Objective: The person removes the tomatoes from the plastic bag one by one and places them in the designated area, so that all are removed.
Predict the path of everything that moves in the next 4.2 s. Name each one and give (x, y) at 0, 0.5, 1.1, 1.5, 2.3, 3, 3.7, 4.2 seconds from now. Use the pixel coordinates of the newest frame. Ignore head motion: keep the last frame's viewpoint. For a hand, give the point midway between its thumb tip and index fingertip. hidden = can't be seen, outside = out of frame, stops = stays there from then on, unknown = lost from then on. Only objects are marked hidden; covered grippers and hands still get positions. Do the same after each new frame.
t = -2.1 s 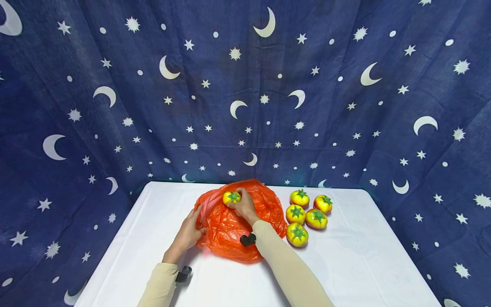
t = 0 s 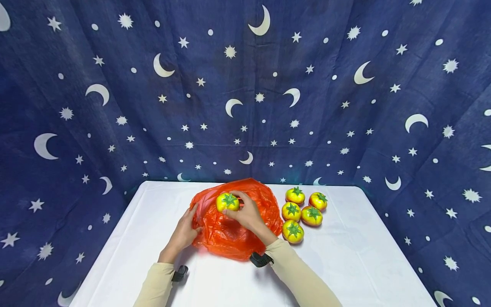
yellow tomato with green stem: (227, 203) (235, 207) (251, 209) (262, 211) (282, 215) (300, 219) (316, 228) (318, 232)
right hand: (227, 203) (235, 206) (251, 210) (263, 211) (284, 215) (301, 217) (319, 226) (320, 231)

